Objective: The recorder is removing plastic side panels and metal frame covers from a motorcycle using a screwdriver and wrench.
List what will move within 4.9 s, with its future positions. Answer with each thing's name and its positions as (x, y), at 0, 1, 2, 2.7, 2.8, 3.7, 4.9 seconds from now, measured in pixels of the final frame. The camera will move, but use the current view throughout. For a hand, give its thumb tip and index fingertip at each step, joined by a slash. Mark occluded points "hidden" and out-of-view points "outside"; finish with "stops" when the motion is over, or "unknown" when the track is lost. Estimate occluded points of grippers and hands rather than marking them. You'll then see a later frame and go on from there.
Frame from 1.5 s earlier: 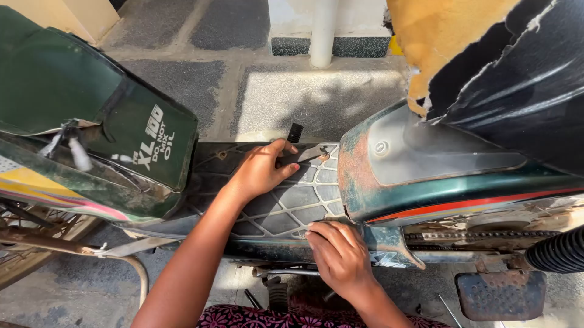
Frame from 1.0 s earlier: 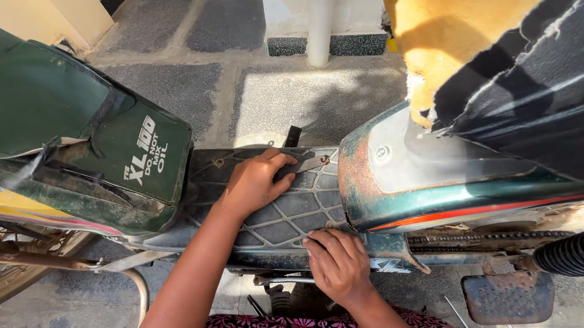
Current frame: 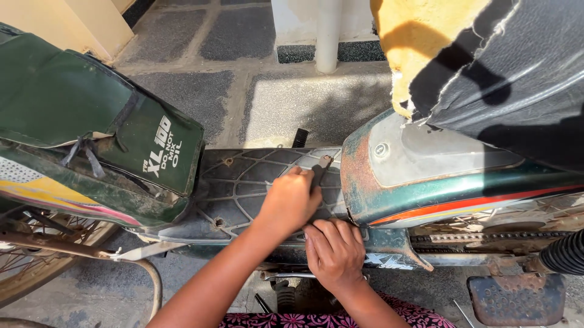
flat metal wrench: (317, 174) (303, 157) (303, 159) (305, 155) (306, 155) (298, 149) (317, 166)
left hand: (317, 189)/(307, 184) (283, 166)/(294, 151) (286, 167)/(292, 156) (284, 162)/(300, 149) (284, 161)/(300, 149) (280, 161)/(289, 147) (309, 181)/(307, 164)

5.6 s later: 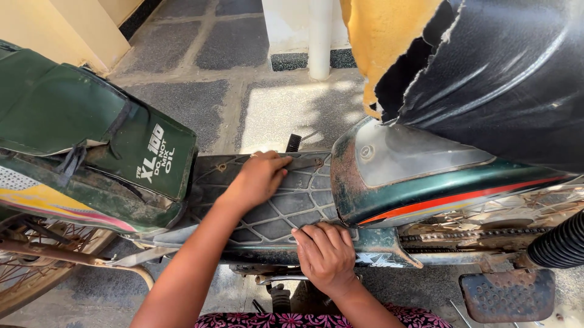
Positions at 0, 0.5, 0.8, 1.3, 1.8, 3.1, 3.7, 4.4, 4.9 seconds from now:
flat metal wrench: (299, 162) (312, 158) (294, 161) (297, 157) (298, 160) (297, 160) (305, 165) (294, 159) (299, 159)
left hand: (284, 172)/(289, 160) (305, 171)/(306, 163) (277, 168)/(284, 157) (277, 162)/(289, 152) (279, 161)/(292, 155) (282, 170)/(292, 156) (286, 177)/(296, 164) (275, 166)/(284, 155) (279, 164)/(293, 153)

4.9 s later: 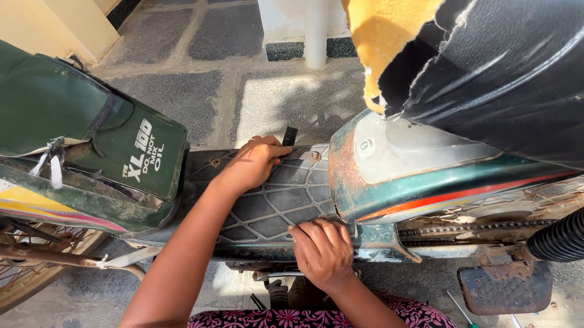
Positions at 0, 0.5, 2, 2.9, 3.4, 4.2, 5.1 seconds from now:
flat metal wrench: (297, 155) (302, 155) (296, 153) (301, 156) (310, 167) (299, 154) (312, 165)
left hand: (275, 161)/(290, 149) (299, 174)/(295, 163) (283, 170)/(285, 152) (274, 166)/(294, 152) (313, 183)/(306, 179) (277, 163)/(293, 146) (304, 190)/(303, 172)

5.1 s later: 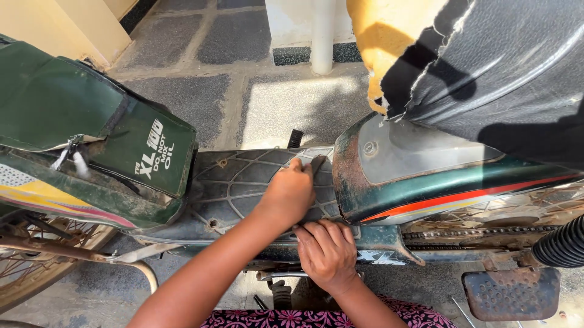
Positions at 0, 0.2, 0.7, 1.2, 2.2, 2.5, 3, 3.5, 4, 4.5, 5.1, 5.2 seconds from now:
flat metal wrench: (315, 167) (311, 166) (302, 157) (305, 159) (304, 155) (305, 158) (307, 157) (303, 155) (317, 166) (303, 157) (310, 162) (315, 166)
left hand: (307, 191)/(306, 173) (310, 179)/(304, 174) (283, 164)/(297, 152) (281, 171)/(298, 157) (281, 164)/(300, 152) (283, 165)/(302, 154) (303, 166)/(308, 159) (281, 162)/(297, 151) (313, 186)/(314, 168) (284, 165)/(298, 152) (294, 174)/(303, 162) (309, 178)/(302, 173)

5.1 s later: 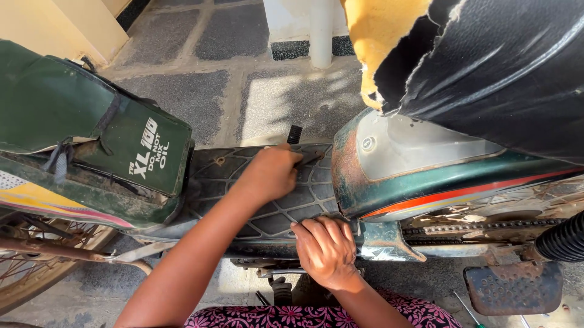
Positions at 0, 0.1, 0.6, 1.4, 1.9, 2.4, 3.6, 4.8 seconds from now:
left hand: (292, 171)/(301, 159) (307, 175)/(301, 170) (283, 163)/(298, 150) (307, 158)/(308, 153) (282, 155)/(296, 147) (279, 157)/(296, 150) (286, 166)/(299, 150) (282, 164)/(291, 150)

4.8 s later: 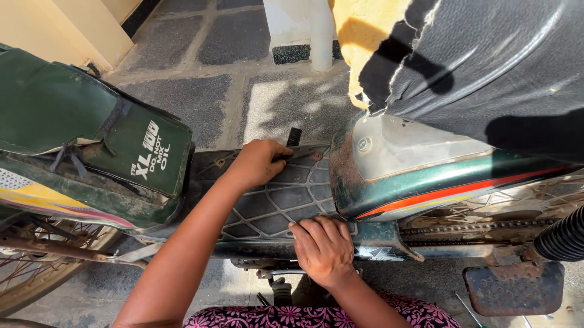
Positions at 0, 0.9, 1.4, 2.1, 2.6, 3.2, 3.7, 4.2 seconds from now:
flat metal wrench: (297, 155) (308, 148) (301, 154) (302, 161) (259, 172) (255, 175) stops
left hand: (282, 166)/(290, 152) (304, 157)/(306, 155) (281, 162)/(293, 152) (301, 167)/(302, 164) (255, 187)/(253, 170) (250, 192)/(249, 174) stops
right hand: (296, 234)/(293, 222) (297, 233)/(295, 220) (297, 233)/(294, 219) (295, 232)/(291, 222) (296, 208)/(296, 204) (313, 155)/(318, 142) (314, 163)/(326, 148) (320, 152)/(318, 151)

